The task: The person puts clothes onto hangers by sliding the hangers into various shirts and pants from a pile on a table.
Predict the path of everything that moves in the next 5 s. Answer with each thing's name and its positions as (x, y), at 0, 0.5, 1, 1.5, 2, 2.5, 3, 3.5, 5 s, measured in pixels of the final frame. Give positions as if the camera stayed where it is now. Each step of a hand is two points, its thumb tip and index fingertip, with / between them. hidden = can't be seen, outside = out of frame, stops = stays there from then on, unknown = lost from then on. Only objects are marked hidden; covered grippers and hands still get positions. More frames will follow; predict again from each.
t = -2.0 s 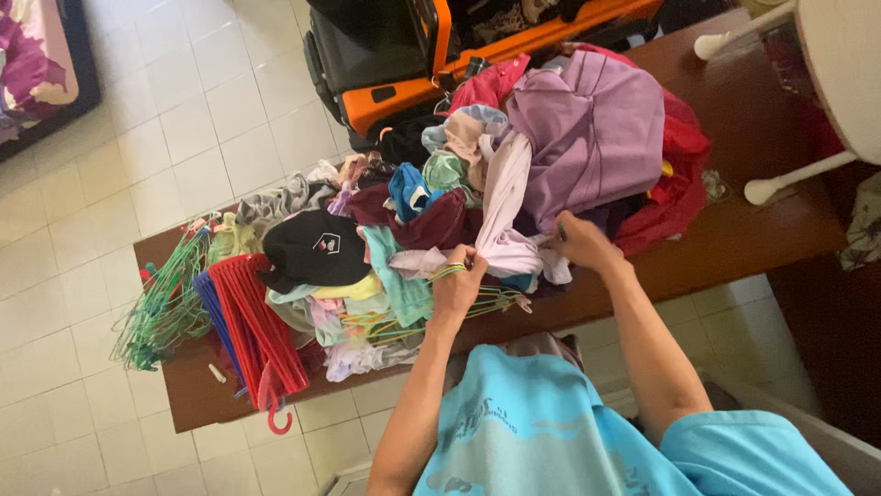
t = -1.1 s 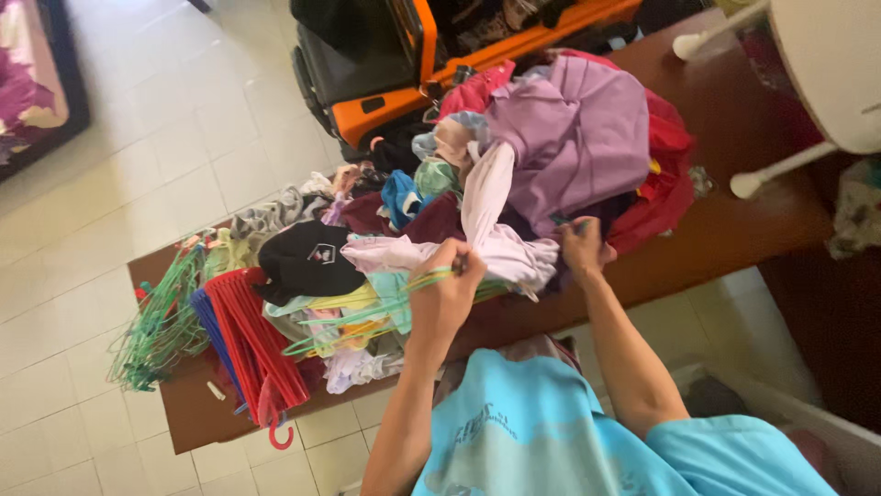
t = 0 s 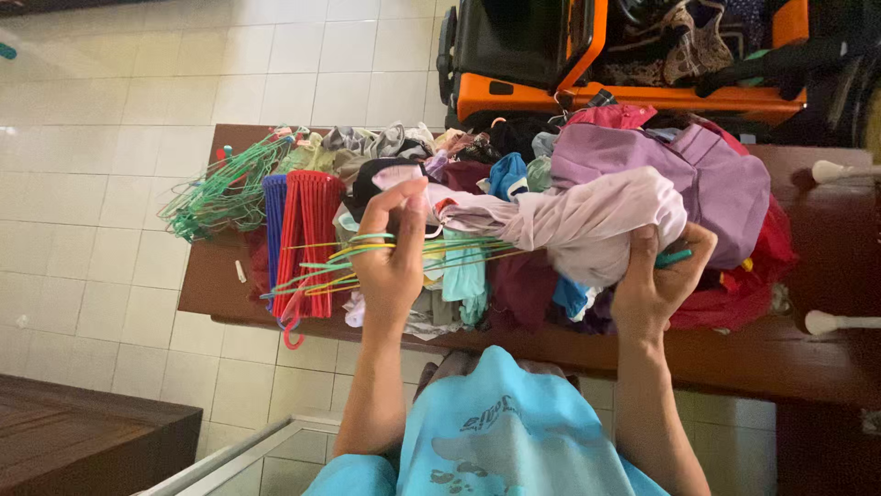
bunch of green and yellow wire hangers: (379, 262) (352, 273) (419, 273) (419, 275) (405, 262) (370, 263) (365, 261) (346, 267) (425, 269)
pale pink garment: (578, 220) (664, 224) (590, 210) (606, 195) (574, 241) (547, 273) (530, 250) (564, 234) (691, 237)
pale pink hanger: (434, 225) (467, 241) (501, 258) (525, 266) (508, 255) (514, 246) (453, 143) (455, 173) (569, 272)
teal clothespin: (673, 258) (775, 289) (595, 237) (610, 227) (626, 217) (653, 171) (589, 216) (528, 258) (725, 242)
pink clothespin: hidden (493, 322) (498, 422) (555, 344) hidden hidden hidden hidden (504, 383)
left hand: (420, 204)/(419, 185) (440, 218)/(437, 220) (496, 244)/(492, 248) (454, 242)/(457, 246) (461, 244)/(462, 245) (437, 254)/(437, 254) (332, 224)/(350, 222) (334, 222)/(351, 212) (482, 302)/(489, 269)
right hand: (645, 227)/(662, 235) (761, 266)/(788, 247) (574, 237)/(609, 227) (689, 177)/(694, 189) (604, 197)/(628, 196) (622, 169)/(641, 168) (537, 268)/(542, 244) (512, 252)/(531, 239) (677, 259)/(703, 249)

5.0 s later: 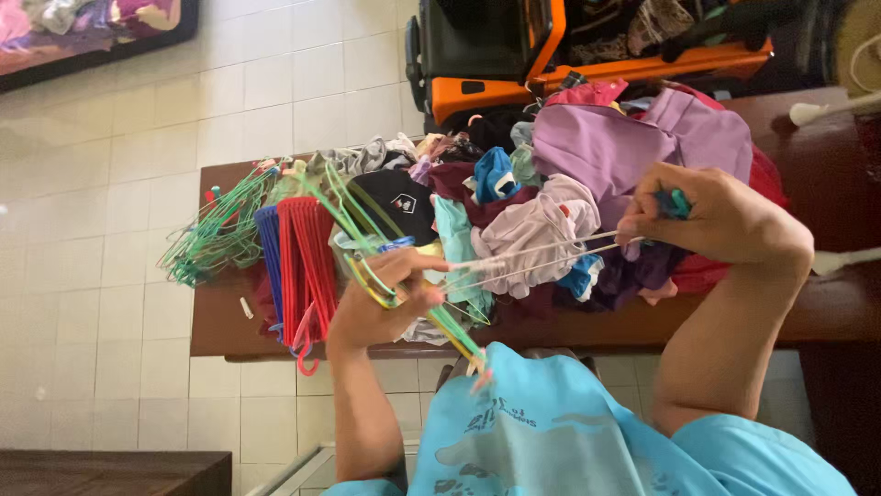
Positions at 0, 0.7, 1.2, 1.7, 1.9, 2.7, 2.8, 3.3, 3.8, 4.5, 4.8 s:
bunch of green and yellow wire hangers: (388, 276) (450, 270) (428, 224) (435, 234) (468, 266) (459, 232) (468, 211) (512, 214) (475, 240) (508, 190) (527, 123)
pale pink hanger: (530, 256) (521, 209) (501, 208) (509, 251) (536, 297) (532, 288) (520, 231) (579, 272) (550, 256) (564, 217) (574, 197)
purple pants: (640, 149) (640, 149) (640, 149) (640, 149) (640, 149) (652, 156) (653, 155) (638, 161) (599, 173) (621, 168) (647, 155)
red and yellow shirt: (757, 186) (757, 186) (757, 186) (757, 186) (757, 186) (813, 196) (854, 187) (791, 224) (792, 210) (805, 221) (791, 206)
teal clothespin: hidden hidden hidden hidden hidden hidden hidden (630, 199) (561, 174) (600, 124) (651, 152)
pink clothespin: (480, 375) (572, 349) hidden hidden hidden hidden hidden hidden hidden hidden hidden
left hand: (448, 299)/(451, 266) (496, 274)/(513, 231) (493, 253)/(472, 200) (492, 260)/(488, 219) (485, 269)/(469, 222) (555, 240)/(545, 199) (595, 238)/(577, 178) (616, 202)/(602, 202) (552, 176)/(531, 197) (592, 121)/(566, 123) (631, 144)/(622, 133)
right hand: (632, 227)/(654, 214) (681, 195)/(686, 176) (554, 225)/(542, 211) (505, 248)/(510, 238) (520, 273)/(516, 250) (687, 176)/(684, 191) (685, 171)/(684, 184) (727, 193)/(717, 190) (706, 220)/(715, 212) (696, 230)/(711, 220) (670, 219)/(676, 206)

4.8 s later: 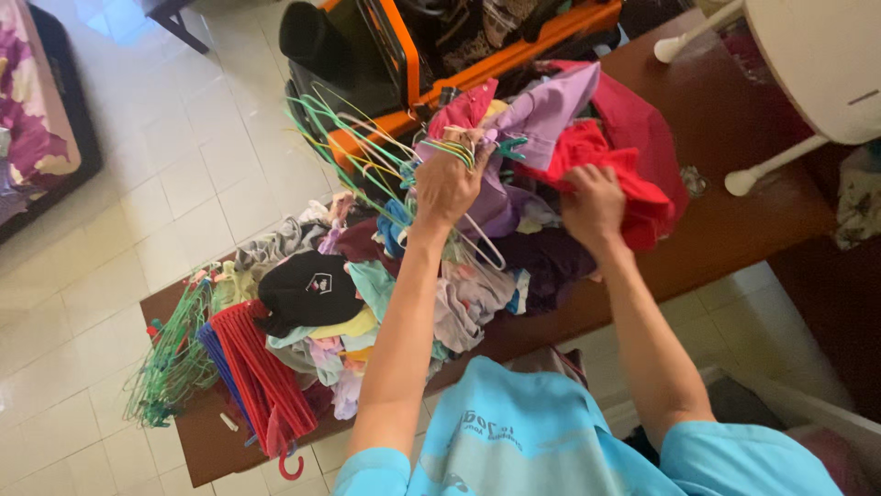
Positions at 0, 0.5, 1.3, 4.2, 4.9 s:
bunch of green and yellow wire hangers: (388, 165) (400, 197) (400, 212) hidden (323, 383)
pale pink hanger: (461, 214) (452, 231) (428, 211) outside (377, 402)
purple pants: (512, 149) (504, 153) (498, 157) (213, 343) (321, 297)
red and yellow shirt: (617, 176) (620, 182) (607, 178) (621, 145) (621, 145)
teal clothespin: (511, 147) (499, 174) (490, 170) hidden (340, 292)
left hand: (489, 149)/(479, 139) (481, 176)/(474, 167) (471, 177)/(462, 167) outside (327, 316)/(326, 302)
right hand: (567, 192)/(566, 179) (582, 197)/(594, 185) (552, 162)/(568, 168) (484, 125)/(468, 110) (359, 303)/(355, 273)

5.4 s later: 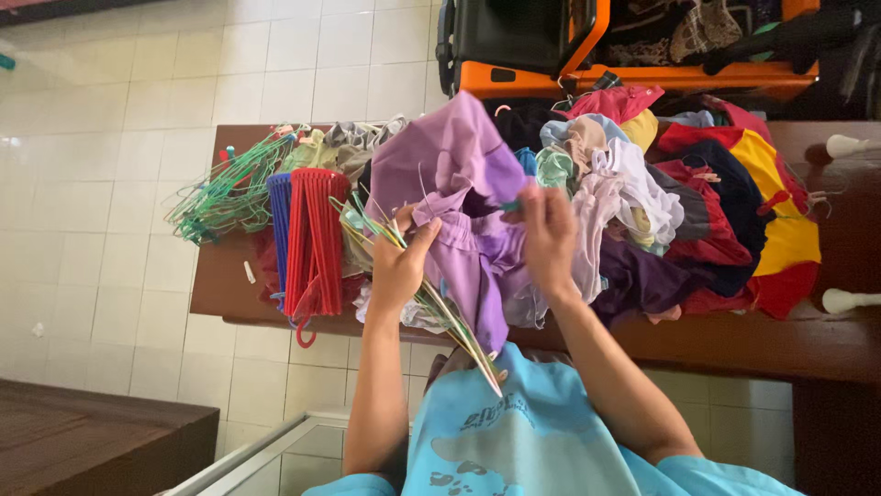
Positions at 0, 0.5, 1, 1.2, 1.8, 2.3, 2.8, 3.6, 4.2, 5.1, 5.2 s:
bunch of green and yellow wire hangers: (420, 292) (435, 292) (415, 293) (385, 276) (400, 299) (372, 253) (547, 246) (539, 232) (577, 206) (564, 224) (566, 231)
pale pink hanger: (461, 338) (468, 355) (456, 318) (447, 307) (443, 255) (441, 214) (572, 189) (610, 282) (652, 269) (645, 271) (648, 278)
purple pants: (454, 207) (459, 208) (457, 211) (454, 213) (484, 201) (498, 212) (461, 214) stops
thin wire hanger with teal peg: hidden hidden hidden hidden (607, 158) (646, 265) (578, 218) hidden hidden hidden hidden
red shorts: (709, 218) (709, 218) (709, 218) (709, 218) (709, 218) (709, 218) (709, 218) (684, 193) (726, 184) (733, 185) (741, 185)
thin grey wire hanger: (705, 175) (705, 175) (705, 175) (705, 175) hidden hidden hidden (685, 184) (675, 181) (637, 171) (641, 170)
pink clothespin: hidden hidden hidden hidden (495, 364) (484, 229) (548, 364) hidden hidden (650, 306) (656, 315)
left hand: (434, 220)/(437, 206) (444, 239)/(449, 224) (456, 244)/(457, 228) (466, 240)/(456, 225) (479, 278)/(469, 244) (422, 161)/(413, 152) (536, 239)/(528, 191) (567, 224)/(547, 173) (664, 186)/(668, 139) (636, 150)/(594, 171) (634, 150)/(592, 181)
right hand: (534, 193)/(522, 198) (478, 205)/(482, 208) (481, 260)/(477, 229) (492, 244)/(482, 228) (623, 140)/(604, 131) (677, 215)/(659, 205) (529, 248)/(533, 235) (673, 203)/(692, 215) (659, 230)/(687, 233) (690, 253)/(697, 236) (735, 249)/(744, 226)

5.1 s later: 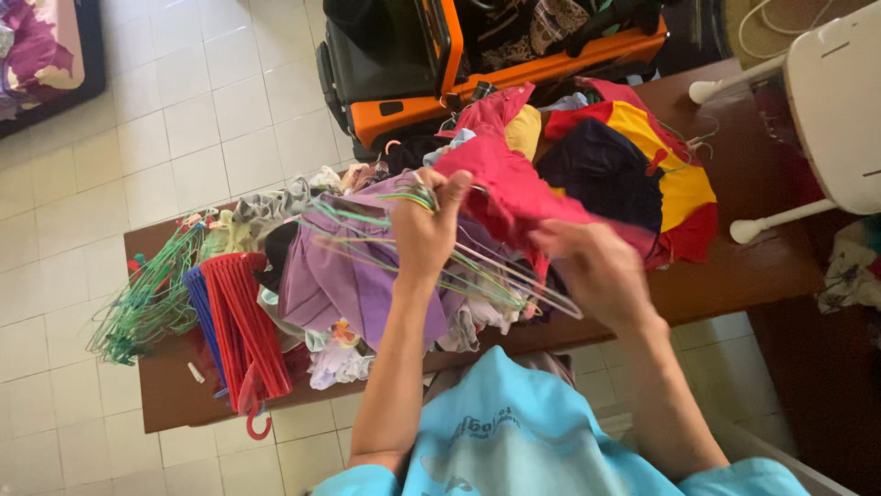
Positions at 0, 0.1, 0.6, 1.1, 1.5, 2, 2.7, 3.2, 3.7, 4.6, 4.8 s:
bunch of green and yellow wire hangers: (434, 259) (437, 265) (435, 290) (438, 279) (437, 288) (410, 340) (396, 349) (404, 352) (390, 350) (378, 316) (374, 304)
pale pink hanger: (516, 278) (520, 285) (505, 322) (480, 305) (459, 318) (402, 356) (386, 376) (392, 380) (404, 379) hidden hidden
thin wire hanger with teal peg: hidden hidden hidden hidden hidden (414, 369) (390, 390) (397, 394) hidden hidden hidden
red shorts: (530, 200) (537, 195) (559, 200) (577, 200) (559, 198) (569, 221) stops
thin grey wire hanger: (482, 190) (483, 189) (523, 219) (526, 222) (477, 234) (448, 209) (464, 166) (465, 168) (322, 236) hidden hidden
pink clothespin: (530, 309) (536, 316) (530, 357) (525, 350) (522, 345) (482, 412) (479, 433) (480, 440) hidden hidden hidden
left hand: (467, 177)/(446, 202) (464, 179)/(447, 211) (468, 208)/(452, 240) (436, 222)/(427, 250) (391, 214)/(401, 240) (297, 243)/(313, 275) (273, 274)/(303, 303) (290, 272)/(313, 302) (344, 271)/(352, 292) (397, 283)/(395, 266) (371, 286)/(378, 280)
right hand: (547, 250)/(547, 234) (579, 237)/(577, 215) (632, 204)/(636, 207) (716, 205)/(719, 206) (622, 198)/(623, 202) (566, 215)/(546, 210) (528, 219)/(508, 216) (522, 221)/(508, 214) (489, 218)/(522, 175) (487, 318)/(468, 306) (491, 277)/(473, 269)

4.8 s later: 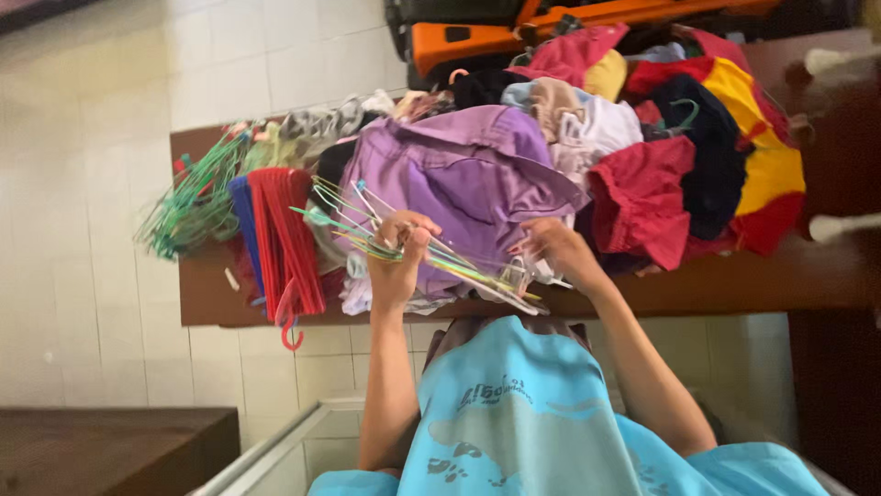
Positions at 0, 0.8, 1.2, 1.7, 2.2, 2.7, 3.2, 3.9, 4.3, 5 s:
bunch of green and yellow wire hangers: (420, 254) (350, 310) (339, 301) (346, 299) (366, 314) (281, 408) (277, 384) (309, 389) (274, 397) (344, 247)
pink clothespin: hidden (460, 348) (500, 292) (500, 305) (519, 229) (351, 278) (323, 292) (308, 287) (303, 292) hidden
left hand: (420, 234)/(426, 230) (414, 294)/(356, 215) (396, 282)/(361, 220) (379, 284)/(379, 237) (356, 284)/(378, 264) (288, 325)/(286, 330) (318, 310)/(320, 322) (310, 311)/(306, 313) (308, 313)/(303, 307) (431, 234)/(412, 204)
right hand: (538, 248)/(520, 237) (524, 275)/(506, 251) (505, 298)/(490, 289) (507, 298)/(485, 289) (512, 237)/(506, 226) (345, 288)/(339, 287) (306, 296)/(319, 294) (298, 280)/(307, 294) (449, 251)/(438, 257) (647, 125)/(661, 129)

